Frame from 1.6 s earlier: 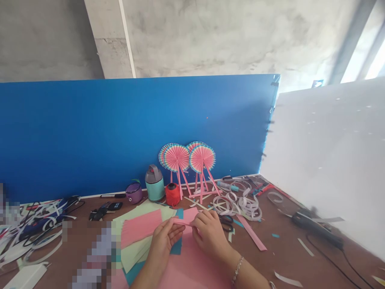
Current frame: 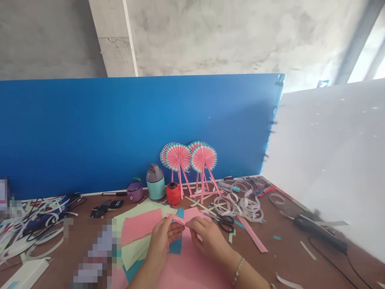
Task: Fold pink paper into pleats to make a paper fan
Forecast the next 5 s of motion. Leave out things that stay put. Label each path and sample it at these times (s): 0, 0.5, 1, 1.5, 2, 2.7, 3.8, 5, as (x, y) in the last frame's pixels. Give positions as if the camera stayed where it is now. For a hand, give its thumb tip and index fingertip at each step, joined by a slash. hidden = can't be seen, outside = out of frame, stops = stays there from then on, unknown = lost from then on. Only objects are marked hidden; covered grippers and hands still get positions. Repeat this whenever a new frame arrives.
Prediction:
plain pink pleated paper: (187, 225) (188, 228) (190, 234) (190, 235) (188, 232) stops
left hand: (175, 212)/(177, 220) (175, 213)/(176, 220) (180, 217)/(184, 222) (188, 225)/(186, 227) (180, 217)/(182, 225) (187, 225)/(187, 225) (185, 222)/(188, 235) (186, 222)/(187, 228)
right hand: (195, 229)/(185, 228) (192, 233)/(183, 230) (188, 231)/(187, 234) (186, 232)/(187, 236) (188, 238)/(187, 236) (186, 234)/(186, 235) (187, 232)/(190, 236) (187, 234)/(190, 238)

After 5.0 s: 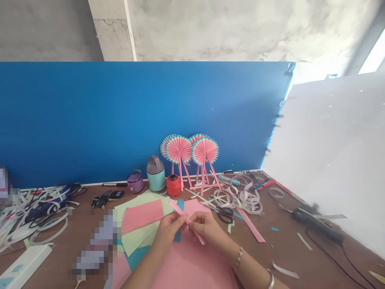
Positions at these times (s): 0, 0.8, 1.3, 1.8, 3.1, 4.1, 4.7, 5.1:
plain pink pleated paper: (188, 221) (180, 218) (178, 215) (190, 229) (187, 226) (180, 215) (173, 214) (172, 215)
left hand: (187, 213)/(187, 218) (166, 201)/(165, 206) (164, 200)/(163, 205) (179, 208)/(178, 217) (174, 205)/(174, 213) (178, 207)/(178, 213) (186, 214)/(184, 219) (183, 212)/(185, 215)
right hand: (187, 224)/(190, 228) (188, 227)/(189, 230) (189, 227)/(191, 229) (185, 224)/(186, 233) (187, 228)/(189, 239) (186, 225)/(186, 225) (186, 223)/(184, 218) (192, 217)/(189, 212)

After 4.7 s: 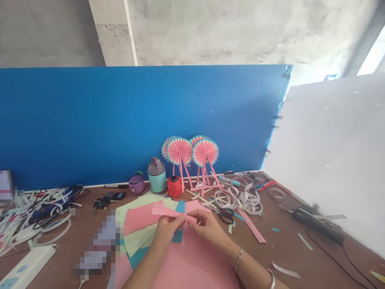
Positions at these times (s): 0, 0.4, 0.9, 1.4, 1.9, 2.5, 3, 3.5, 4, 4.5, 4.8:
left hand: (187, 214)/(185, 219) (185, 212)/(186, 216) (187, 214)/(190, 217) (191, 218)/(191, 216) (189, 218)/(191, 217) (185, 216)/(189, 217) (188, 214)/(191, 217) (184, 210)/(186, 215) (186, 212)/(187, 216) (182, 208)/(186, 211) (175, 205)/(180, 210)
right hand: (187, 223)/(185, 219) (193, 217)/(190, 213) (194, 219)/(191, 216) (193, 218)/(189, 218) (193, 217)/(187, 219) (193, 219)/(187, 220) (194, 220)/(184, 221) (198, 217)/(195, 219) (192, 217)/(193, 220) (193, 218)/(196, 222) (195, 222)/(197, 223)

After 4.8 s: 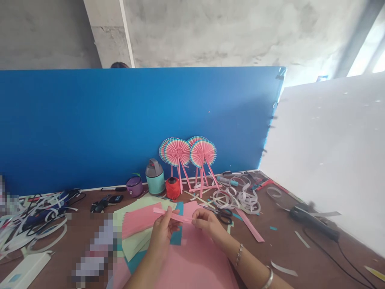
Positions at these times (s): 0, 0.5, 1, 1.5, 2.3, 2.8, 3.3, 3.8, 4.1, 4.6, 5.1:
plain pink pleated paper: (174, 216) (177, 215) (185, 199) (184, 211) (191, 216) stops
pink pleated paper with teal edges: (142, 220) (142, 220) (142, 220) (144, 218) (176, 224) (181, 224) (183, 215) (180, 218) (175, 218) (175, 220) (174, 221)
tangle of white paper strips: (224, 198) (224, 198) (224, 198) (224, 198) (224, 198) (224, 198) (224, 198) (224, 198) (224, 198) (214, 194) (207, 194)
left hand: (173, 207)/(179, 212) (164, 203)/(169, 205) (155, 211)/(149, 191) (144, 225)/(148, 202) (174, 215)/(182, 215) (180, 216)/(188, 210) (188, 215)/(194, 216) (182, 213)/(186, 214) (179, 212)/(180, 210) stops
right hand: (193, 223)/(195, 224) (196, 219)/(198, 221) (201, 208)/(202, 213) (202, 217)/(201, 219) (186, 227)/(186, 223) (188, 239)/(181, 226) (196, 225)/(187, 216) (184, 237)/(182, 229) (209, 207)/(205, 202) (210, 208)/(204, 208) (211, 207)/(202, 200)

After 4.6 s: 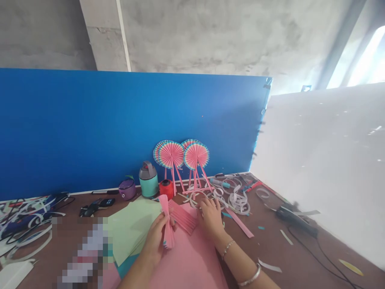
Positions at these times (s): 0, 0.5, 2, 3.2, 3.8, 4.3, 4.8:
thin white tape roll: hidden hidden (184, 201) (177, 213) (183, 214) stops
tangle of white paper strips: (206, 195) (200, 196) hidden (191, 197) stops
left hand: (171, 213)/(172, 211) (172, 216)/(173, 212) (174, 216)/(172, 219) (169, 212)/(170, 222) (178, 218)/(174, 222) stops
right hand: (202, 209)/(196, 209) (204, 208)/(195, 201) unknown

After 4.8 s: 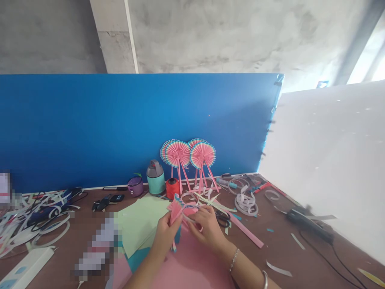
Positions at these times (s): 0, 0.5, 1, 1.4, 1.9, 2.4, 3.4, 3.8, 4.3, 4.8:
pink pleated paper with teal edges: (175, 220) (172, 221) (172, 222) (173, 221) (181, 224) (186, 221) (175, 201) (179, 206) (184, 210) (185, 211)
thin white tape roll: (190, 214) (198, 214) (195, 207) (200, 213) (201, 207) (212, 197) (216, 198) (198, 211) (199, 213) hidden
left hand: (184, 215)/(182, 219) (181, 212)/(181, 220) (182, 213)/(182, 221) (182, 213)/(181, 222) (194, 221)/(192, 230) (191, 222)/(190, 220) (166, 204)/(165, 205) (176, 211)/(175, 208) (181, 217)/(182, 213) (183, 219)/(183, 215)
right hand: (190, 220)/(188, 226) (195, 213)/(196, 218) (189, 218)/(188, 215) (195, 213)/(192, 218) (187, 221)/(201, 194) (204, 201)/(216, 188) (214, 193)/(214, 194) (194, 215)/(192, 221) (192, 217)/(190, 224) (189, 218)/(190, 224)

